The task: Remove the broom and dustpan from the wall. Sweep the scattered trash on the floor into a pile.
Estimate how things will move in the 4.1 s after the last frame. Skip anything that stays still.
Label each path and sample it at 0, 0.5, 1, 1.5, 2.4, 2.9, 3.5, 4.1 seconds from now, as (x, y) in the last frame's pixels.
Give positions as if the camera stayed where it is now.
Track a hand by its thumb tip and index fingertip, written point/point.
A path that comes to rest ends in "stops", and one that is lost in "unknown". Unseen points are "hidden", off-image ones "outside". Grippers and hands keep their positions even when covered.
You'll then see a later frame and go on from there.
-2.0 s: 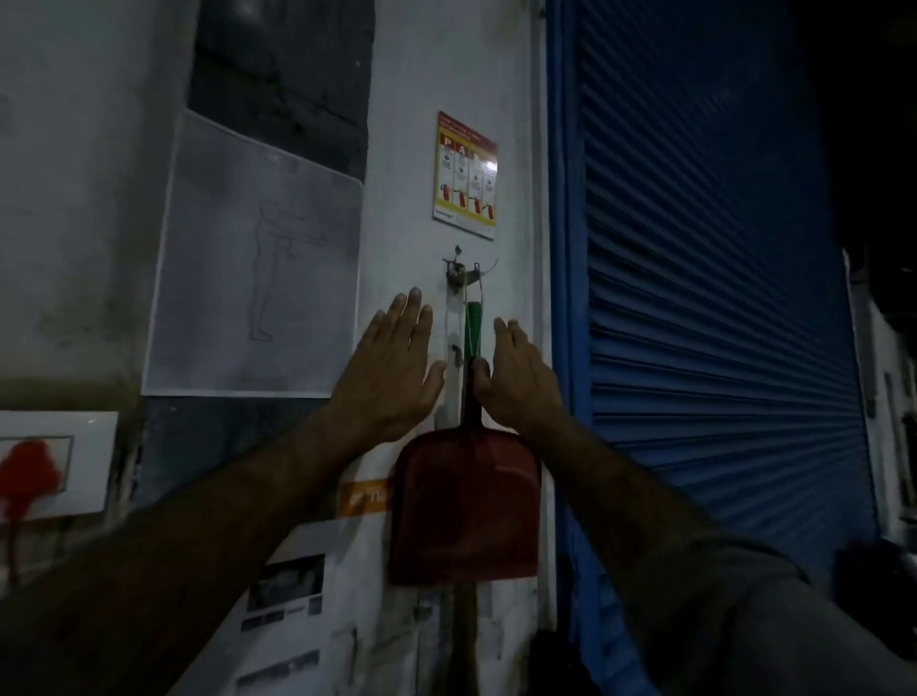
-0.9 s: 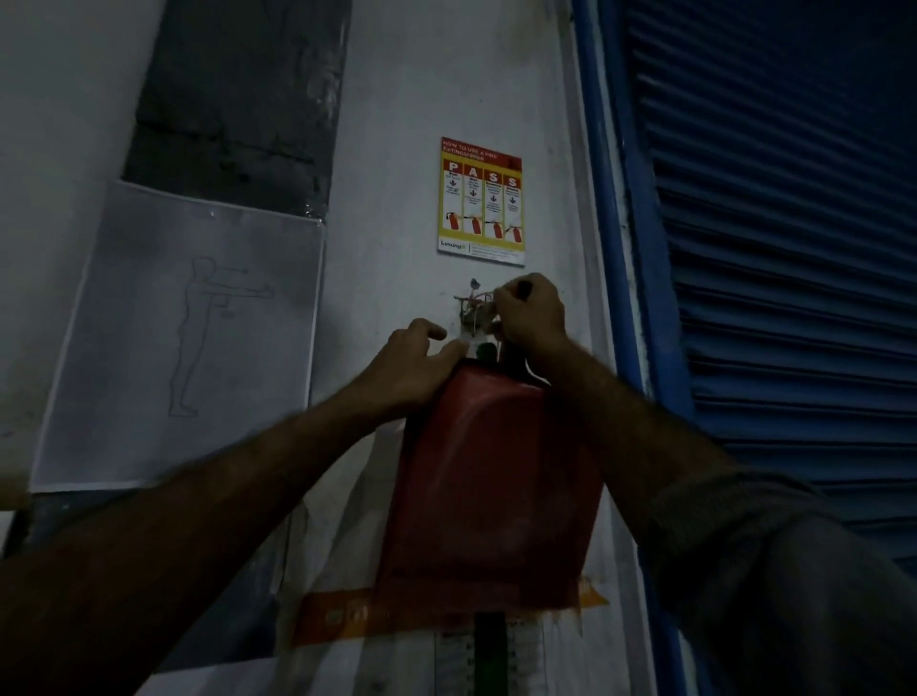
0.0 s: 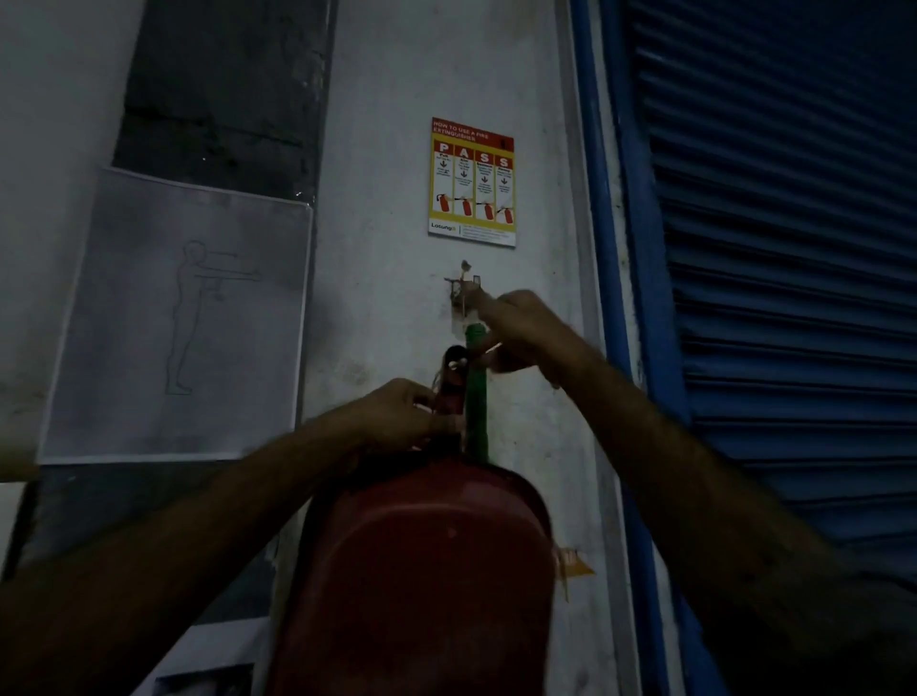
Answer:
red plastic dustpan: (423, 574) (367, 620) outside hidden hidden hidden hidden hidden
grass broom with green handle: (477, 409) (500, 487) outside hidden hidden hidden hidden hidden
left hand: (463, 423)/(456, 426) (421, 447)/(432, 465) outside/(389, 682) unknown
right hand: (468, 289)/(479, 331) (474, 330)/(494, 347) (458, 548)/(495, 521) unknown

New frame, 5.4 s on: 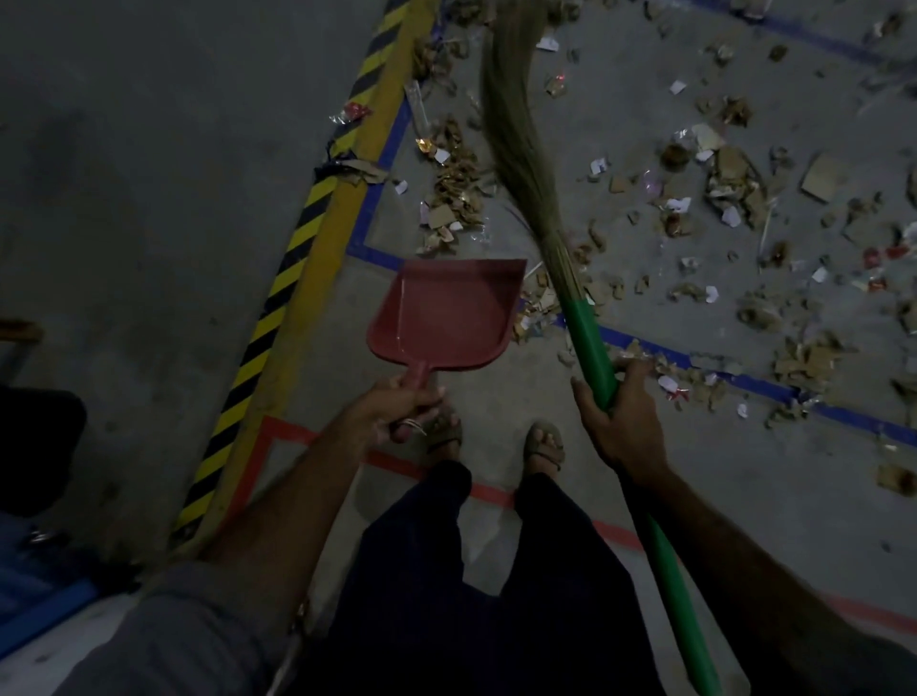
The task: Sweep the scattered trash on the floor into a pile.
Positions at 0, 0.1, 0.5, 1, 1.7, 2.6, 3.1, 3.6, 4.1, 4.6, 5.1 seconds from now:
red plastic dustpan: (447, 316) (435, 303) (476, 317) (456, 343) (491, 347) (525, 347) (518, 321) (467, 321) (370, 320) (420, 271) (466, 187)
grass broom with green handle: (579, 316) (572, 321) (593, 344) (570, 369) (664, 363) (762, 377) (649, 382) (698, 332) (474, 340) (599, 293) (664, 240)
cardboard, paper and plastic trash scraps: (702, 208) (702, 208) (702, 208) (700, 232) (698, 250) (728, 250) (737, 225) (696, 221) (636, 191) (662, 183) (708, 143)
left hand: (446, 393)/(441, 397) (447, 381)/(452, 392) (453, 354)/(470, 375) (456, 366)/(452, 387) (495, 379)/(492, 391) (523, 378)/(521, 390) (523, 353)/(517, 366) (474, 353)/(472, 368) (383, 355)/(379, 369) (427, 302)/(423, 312) (472, 221)/(466, 230)
right hand: (576, 382)/(607, 373) (572, 384)/(599, 380) (588, 390)/(612, 390) (575, 402)/(579, 366) (664, 384)/(675, 363) (754, 388)/(773, 375) (656, 407)/(662, 383) (690, 355)/(707, 338) (492, 358)/(484, 334) (595, 306)/(608, 292) (659, 263)/(675, 246)

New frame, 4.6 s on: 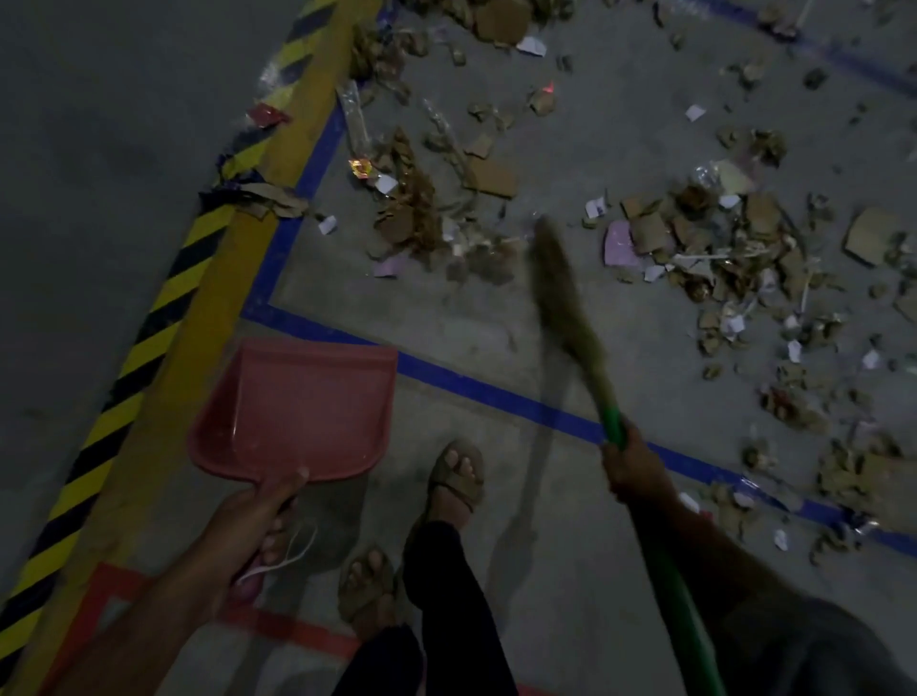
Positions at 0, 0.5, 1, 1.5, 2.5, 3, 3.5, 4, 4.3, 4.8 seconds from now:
red plastic dustpan: (297, 412) (382, 266) (292, 328) (212, 360) (355, 252) (226, 184) (106, 161) (191, 85) (130, 21) (64, 54)
grass broom with green handle: (610, 419) (728, 359) (670, 422) (525, 389) (742, 278) (408, 285) (365, 253) (625, 197) (461, 177) (262, 152)
cardboard, paper and plastic trash scraps: (716, 258) (809, 202) (759, 218) (712, 175) (786, 174) (709, 105) (635, 106) (675, 82) (625, 4) (606, 3)
left hand: (308, 473)/(293, 500) (392, 330)/(376, 352) (303, 391)/(284, 417) (233, 432)/(204, 462) (367, 312)/(355, 333) (235, 250)/(221, 275) (107, 215)/(86, 233) (194, 140)/(164, 153) (131, 85)/(94, 96) (68, 109)/(41, 120)
right hand: (605, 443)/(623, 417) (722, 401)/(746, 369) (675, 453)/(689, 423) (539, 442)/(550, 395) (730, 306)/(758, 286) (423, 333)/(425, 283) (362, 276)/(383, 254) (604, 224)/(642, 211) (446, 217)/(476, 188) (272, 174)/(280, 152)

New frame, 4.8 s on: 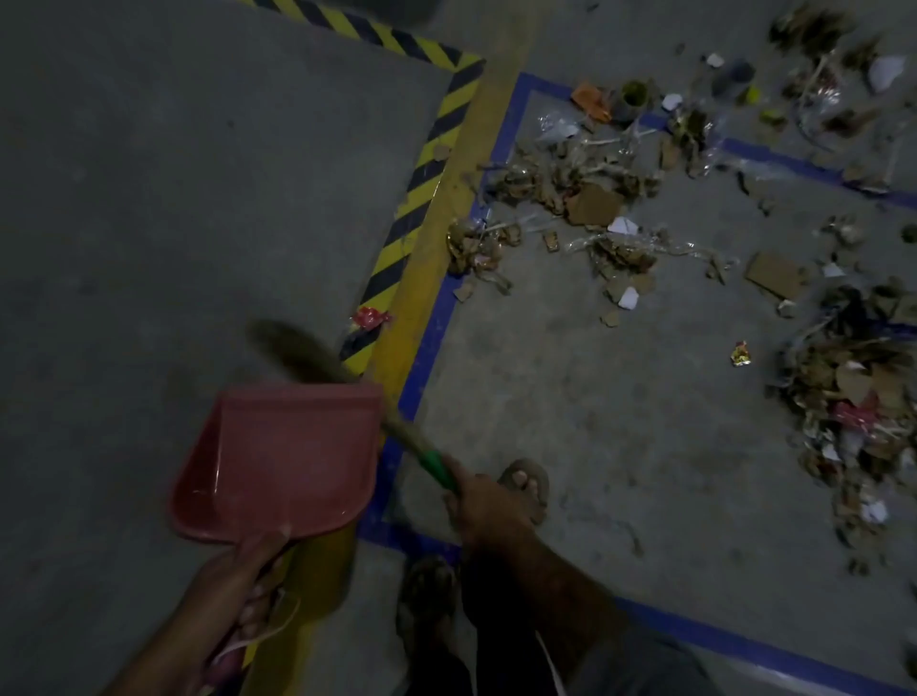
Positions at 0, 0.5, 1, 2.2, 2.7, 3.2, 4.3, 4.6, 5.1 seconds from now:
red plastic dustpan: (282, 462) (461, 368) (529, 256) (503, 97) (424, 7) (444, 32) outside outside outside
grass broom with green handle: (430, 459) (835, 414) (676, 388) (826, 317) (516, 197) (649, 225) (557, 92) (576, 105) (834, 136)
cardboard, paper and plastic trash scraps: (845, 380) (904, 344) outside (913, 218) (868, 131) (860, 166) (902, 36) (866, 61) (911, 79)
left hand: (291, 530)/(272, 560) (461, 428)/(450, 456) (528, 318)/(513, 340) (493, 146)/(475, 147) (416, 58)/(395, 52) (432, 74)/(419, 70) outside outside outside
right hand: (447, 492)/(445, 451) (817, 437)/(837, 426) (683, 431)/(696, 395) (804, 341)/(845, 341) (522, 223)/(533, 196) (640, 231)/(658, 236) (562, 115)/(571, 96) (573, 113)/(586, 111) (814, 134)/(838, 154)

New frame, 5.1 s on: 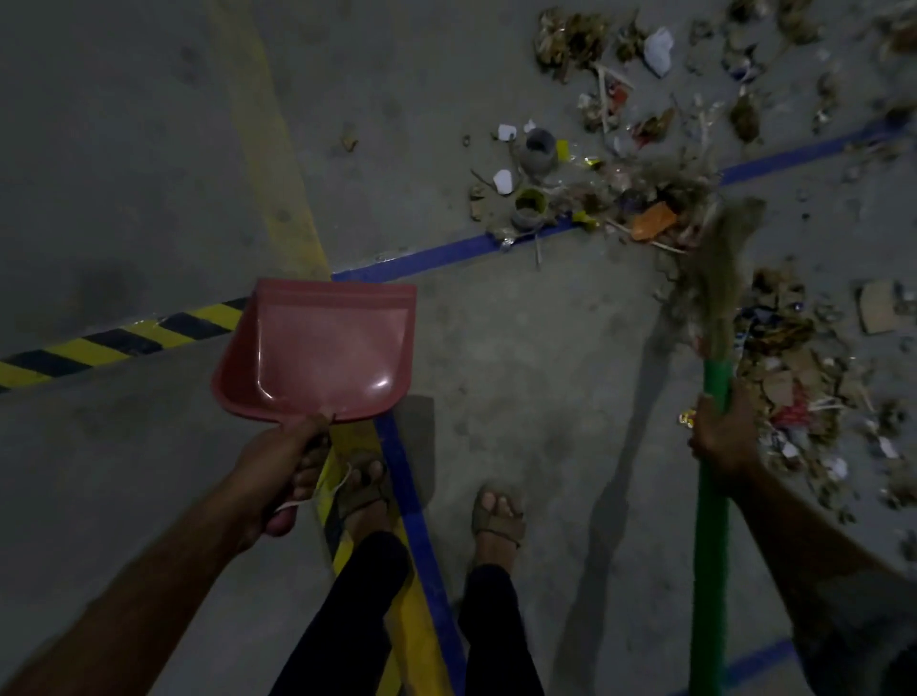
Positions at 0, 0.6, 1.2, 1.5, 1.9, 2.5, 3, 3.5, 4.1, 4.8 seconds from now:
red plastic dustpan: (319, 352) (150, 275) (301, 263) (401, 186) (462, 112) (265, 98) (317, 52) outside outside outside
grass broom with green handle: (718, 376) (438, 448) (541, 332) (681, 306) (719, 300) (390, 203) (669, 210) (481, 166) (630, 139) (595, 15)
cardboard, paper and plastic trash scraps: (759, 301) (723, 270) (733, 253) (757, 243) (824, 189) (731, 123) (725, 139) (737, 40) (773, 82) outside
left hand: (331, 413)/(313, 442) (168, 350)/(140, 377) (296, 327)/(259, 344) (393, 241)/(365, 253) (454, 174)/(426, 182) (263, 157)/(235, 163) (304, 102)/(288, 118) outside outside outside
right hand: (703, 393)/(727, 382) (452, 494)/(455, 444) (532, 350)/(553, 338) (667, 308)/(677, 313) (705, 331)/(731, 317) (405, 233)/(409, 198) (636, 224)/(660, 223) (470, 188)/(497, 185) (615, 150)/(645, 147) (567, 30)/(600, 20)

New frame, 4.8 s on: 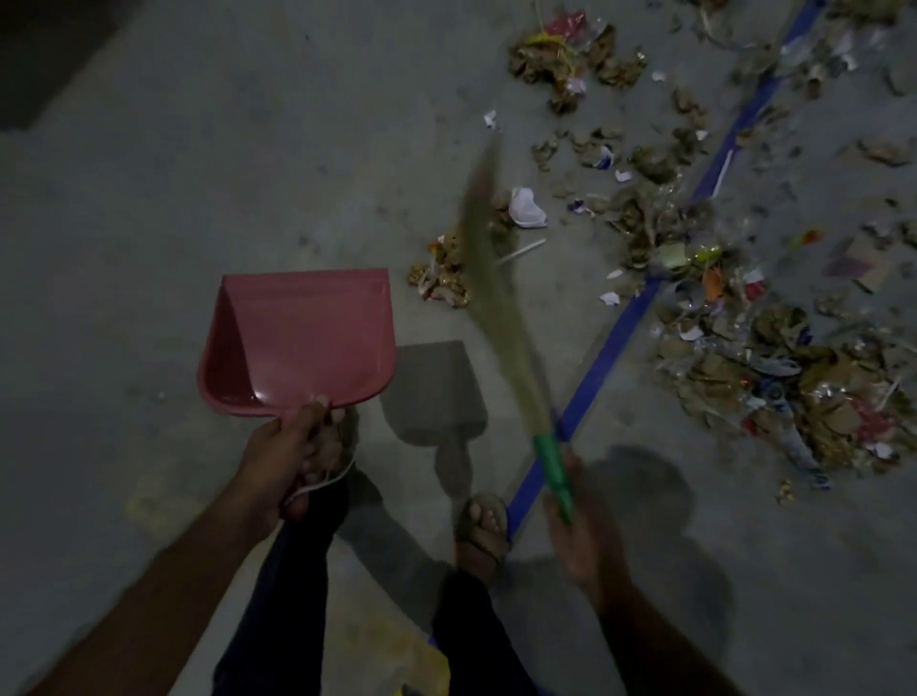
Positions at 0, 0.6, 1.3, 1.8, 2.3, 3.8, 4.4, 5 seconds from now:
red plastic dustpan: (299, 343) (253, 256) (237, 129) (343, 71) outside outside outside outside
grass broom with green handle: (546, 446) (590, 359) (377, 298) (569, 221) (671, 162) (591, 33) outside outside
cardboard, paper and plastic trash scraps: (738, 323) (676, 281) (671, 196) (704, 182) (767, 93) outside outside outside
left hand: (326, 406)/(331, 429) (247, 314)/(229, 332) (237, 188)/(220, 213) (340, 123)/(327, 141) outside/(368, 4) outside outside outside
right hand: (542, 498)/(557, 451) (569, 382)/(597, 365) (381, 330)/(401, 297) (552, 229)/(566, 233) (649, 179)/(680, 180) (559, 29)/(588, 59) outside outside

